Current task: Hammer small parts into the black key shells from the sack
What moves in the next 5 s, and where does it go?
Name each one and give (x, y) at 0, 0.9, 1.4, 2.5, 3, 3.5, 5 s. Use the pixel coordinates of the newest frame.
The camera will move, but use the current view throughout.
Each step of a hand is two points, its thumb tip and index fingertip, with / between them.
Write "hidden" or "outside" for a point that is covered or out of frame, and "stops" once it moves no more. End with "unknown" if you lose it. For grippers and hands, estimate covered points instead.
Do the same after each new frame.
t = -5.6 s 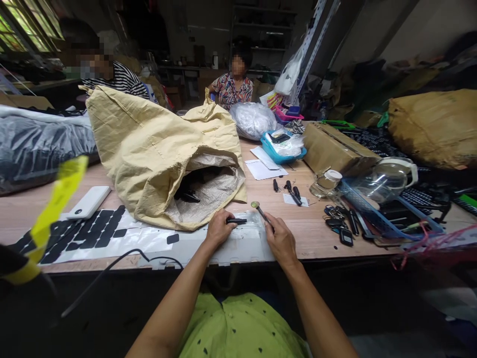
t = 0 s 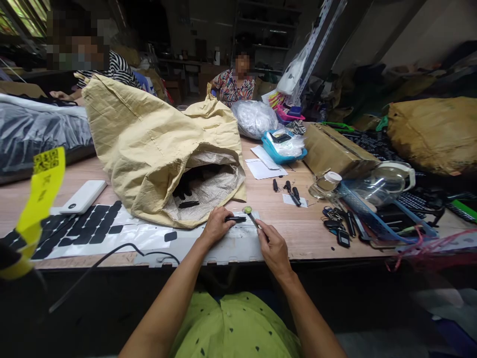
small yellow-faced mallet: (256, 225) (263, 219) (263, 220) (262, 218) (250, 229) (249, 232) (266, 215)
black key shell: (189, 204) (189, 204) (189, 204) (234, 220) (233, 221) (236, 220) hidden
left hand: (233, 221)/(235, 219) (215, 277)/(219, 272) (230, 283)/(231, 286) (230, 223)/(232, 221) (232, 224)/(234, 219) (232, 223)/(234, 221) (226, 261)/(229, 257)
right hand: (260, 229)/(252, 219) (267, 225)/(262, 216) (267, 225)/(263, 216) (267, 224)/(262, 215) (252, 233)/(244, 221) (251, 235)/(242, 226) (268, 220)/(264, 212)

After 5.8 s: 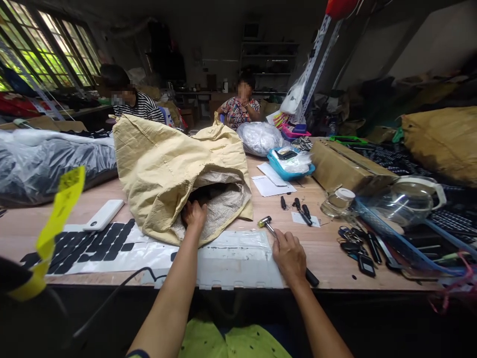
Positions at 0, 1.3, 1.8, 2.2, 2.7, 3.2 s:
small yellow-faced mallet: (274, 235) (275, 234) (258, 248) (256, 254) (267, 247) (279, 235)
left hand: (203, 205)/(199, 207) (238, 241)/(238, 237) (244, 245)/(244, 238) (243, 244)/(242, 239) (242, 243)/(242, 238) (241, 251)/(242, 248)
right hand: (278, 239)/(273, 231) (279, 238)/(274, 229) (262, 252)/(253, 242) (258, 256)/(249, 246) (270, 250)/(261, 240) (282, 240)/(277, 232)

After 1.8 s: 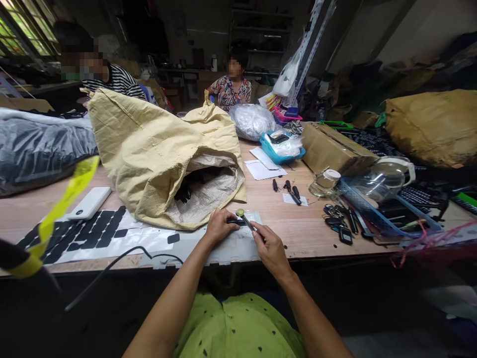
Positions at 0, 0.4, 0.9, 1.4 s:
small yellow-faced mallet: (252, 228) (249, 233) (260, 227) (270, 215)
right hand: (255, 231)/(247, 223) (252, 234)/(243, 226) (262, 229)/(254, 221) (273, 220)/(268, 213)

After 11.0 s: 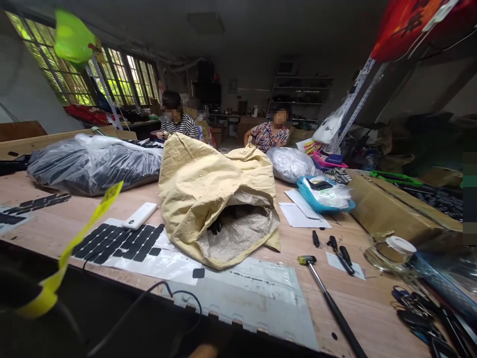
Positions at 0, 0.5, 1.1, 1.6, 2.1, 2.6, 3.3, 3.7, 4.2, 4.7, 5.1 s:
small yellow-faced mallet: (327, 296) (327, 296) (327, 296) (327, 296) (325, 284) (285, 301) (298, 291) (321, 267) stops
black key shell: hidden hidden hidden (258, 257) (262, 269) (264, 269) (266, 269) (267, 265) hidden hidden hidden

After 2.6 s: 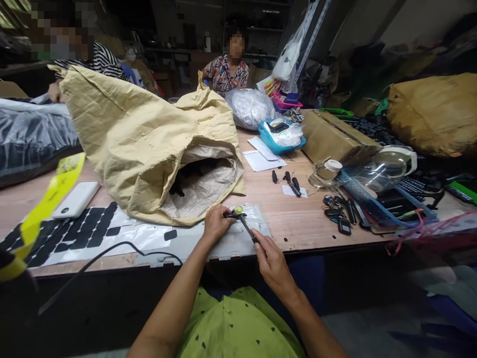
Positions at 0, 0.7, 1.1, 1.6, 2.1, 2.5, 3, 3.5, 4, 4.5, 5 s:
small yellow-faced mallet: (250, 233) (260, 222) (277, 200) (277, 200) (276, 201) (276, 201) (275, 202) (276, 201) (276, 202) (251, 226) (251, 227)
left hand: (231, 219)/(232, 215) (231, 219)/(232, 217) (233, 218)/(235, 218) (232, 264)/(235, 259) (245, 302)/(246, 292) (204, 197)/(202, 194) (179, 199)/(178, 192) (220, 217)/(228, 211) (228, 218)/(228, 214) stops
right hand: (255, 243)/(247, 228) (266, 233)/(258, 219) (281, 208)/(277, 201) (279, 209)/(276, 201) (280, 209)/(277, 202) (279, 209)/(276, 202) (279, 209)/(277, 202) (278, 209)/(276, 202) (278, 207)/(274, 202) (256, 236)/(247, 223) (260, 236)/(250, 224)

